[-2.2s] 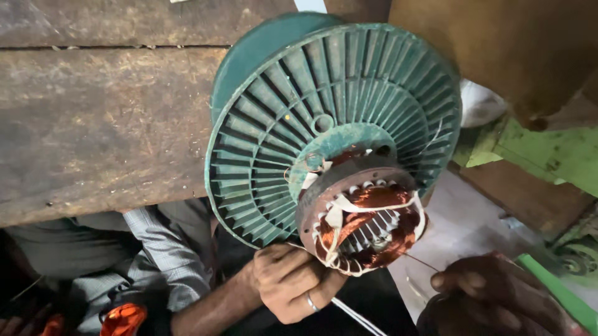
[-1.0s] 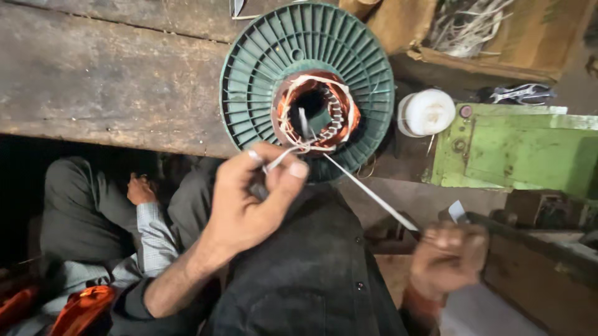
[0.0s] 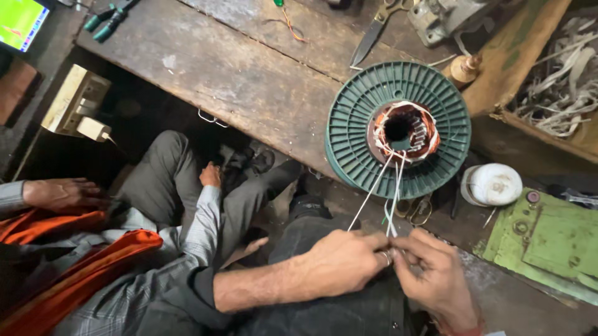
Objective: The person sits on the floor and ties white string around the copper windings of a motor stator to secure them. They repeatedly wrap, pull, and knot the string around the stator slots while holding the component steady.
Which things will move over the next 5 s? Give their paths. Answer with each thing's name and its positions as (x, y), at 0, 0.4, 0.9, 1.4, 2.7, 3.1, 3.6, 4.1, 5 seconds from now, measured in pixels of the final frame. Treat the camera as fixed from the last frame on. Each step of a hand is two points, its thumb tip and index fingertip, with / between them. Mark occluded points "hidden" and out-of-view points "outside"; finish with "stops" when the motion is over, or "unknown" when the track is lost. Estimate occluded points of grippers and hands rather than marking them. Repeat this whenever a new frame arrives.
white string: (394, 201) (402, 209) (398, 229) (420, 166) (413, 154) (404, 194) (409, 186) (415, 182) (414, 181)
motor stator with copper windings: (404, 133) (404, 133) (404, 133) (404, 133) (401, 138) (410, 147) (411, 145) (409, 143) (418, 135)
left hand: (376, 270)/(386, 261) (387, 274)/(404, 271) (363, 192)/(385, 170) (399, 173)/(458, 150) (390, 184)/(392, 170) (395, 188)/(396, 173) (395, 185)/(398, 173) (392, 182)/(393, 168) (409, 178)/(406, 166)
right hand: (400, 258)/(395, 246) (417, 257)/(403, 242) (428, 307)/(433, 308) (386, 217)/(403, 197) (432, 125)/(441, 149) (441, 196)/(442, 225) (411, 190)/(421, 185) (416, 176)/(427, 186) (434, 164)/(415, 183)

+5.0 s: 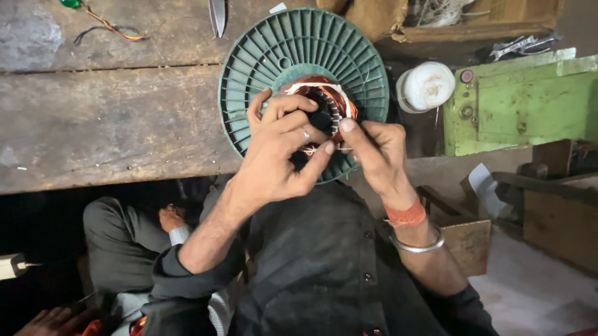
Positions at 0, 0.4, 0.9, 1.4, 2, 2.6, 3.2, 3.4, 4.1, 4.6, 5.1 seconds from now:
white string: (342, 149) (349, 148) (454, 210) (393, 230) (342, 207) (363, 218) (358, 256) (328, 244) (337, 224) stops
motor stator with copper windings: (318, 112) (309, 111) (300, 126) (300, 126) (300, 126) (300, 126) (300, 126) (300, 126) (309, 143) (313, 147) (318, 146)
thin copper wire needle: hidden hidden hidden hidden hidden (432, 225) (427, 210) (425, 203) (364, 191) (372, 200) (369, 194)
left hand: (332, 162)/(322, 150) (328, 157)/(317, 144) (337, 208)/(346, 175) (324, 224)/(315, 212) (439, 233)/(436, 227) (413, 260)/(399, 268) (356, 256)/(360, 229) (313, 203)/(312, 192) (307, 221)/(319, 203) (307, 226)/(320, 209) (306, 230)/(323, 209)
right hand: (352, 124)/(345, 149) (382, 140)/(366, 139) (535, 249)/(533, 235) (558, 231)/(545, 231) (397, 247)/(403, 245) (470, 208)/(453, 211) (419, 207)/(425, 204) (475, 228)/(459, 218) (396, 203)/(405, 189) (416, 201)/(400, 191) (391, 211)/(387, 189)

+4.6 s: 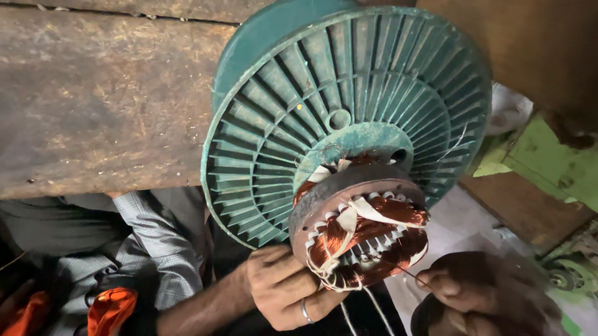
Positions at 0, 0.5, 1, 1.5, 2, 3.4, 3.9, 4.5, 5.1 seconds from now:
white string: (369, 303) (365, 302) (341, 312) (301, 269) (389, 198) (377, 196) outside (433, 251) (384, 188)
motor stator with copper windings: (360, 229) (366, 228) (362, 225) (332, 176) (332, 176) (332, 176) (332, 176) (332, 176) (354, 186)
left hand: (321, 281)/(345, 279) (319, 286)/(348, 280) (336, 286)/(348, 282) (342, 323)/(340, 314) (361, 292)/(350, 278) (390, 302)/(458, 333) outside (376, 319)/(454, 324) (331, 238)/(342, 223)
right hand: (469, 306)/(451, 285) (440, 318)/(445, 300) (382, 268)/(387, 269) (360, 265)/(352, 265) (481, 195)/(472, 195) (417, 201)/(411, 194) (393, 199)/(402, 178) (491, 233)/(475, 228) (459, 204)/(478, 197)

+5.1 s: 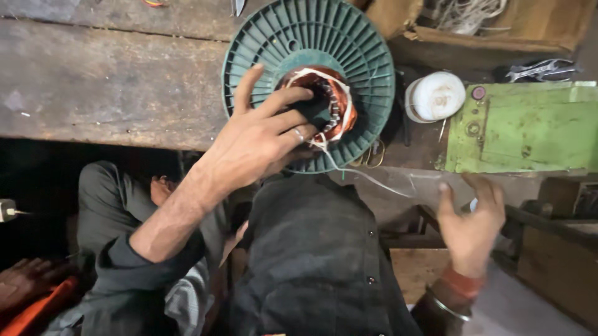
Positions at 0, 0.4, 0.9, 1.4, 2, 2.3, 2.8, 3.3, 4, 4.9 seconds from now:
white string: (374, 180) (325, 146) (317, 122) (338, 138) (347, 141) (330, 137) (337, 144) (336, 147) (333, 146) (336, 140)
motor stator with copper windings: (318, 105) (317, 95) (305, 98) (313, 97) (315, 100) (315, 98) (320, 98) (314, 103) (320, 104) (313, 102)
left hand: (306, 157)/(310, 132) (314, 148)/(313, 128) (310, 150)/(312, 130) (329, 147)/(307, 128) (324, 148)/(311, 132) (320, 147)/(309, 135) (317, 154)/(311, 135) (319, 150)/(306, 139) (319, 155)/(306, 143) (315, 151)/(306, 141)
right hand: (445, 187)/(461, 178) (325, 159)/(335, 152) (332, 70)/(361, 111) (361, 133)/(393, 163) (354, 159)/(364, 147) (334, 144)/(341, 139) (340, 149)/(344, 143) (343, 154)/(345, 142) (343, 144)/(350, 146) (332, 142)/(358, 148)

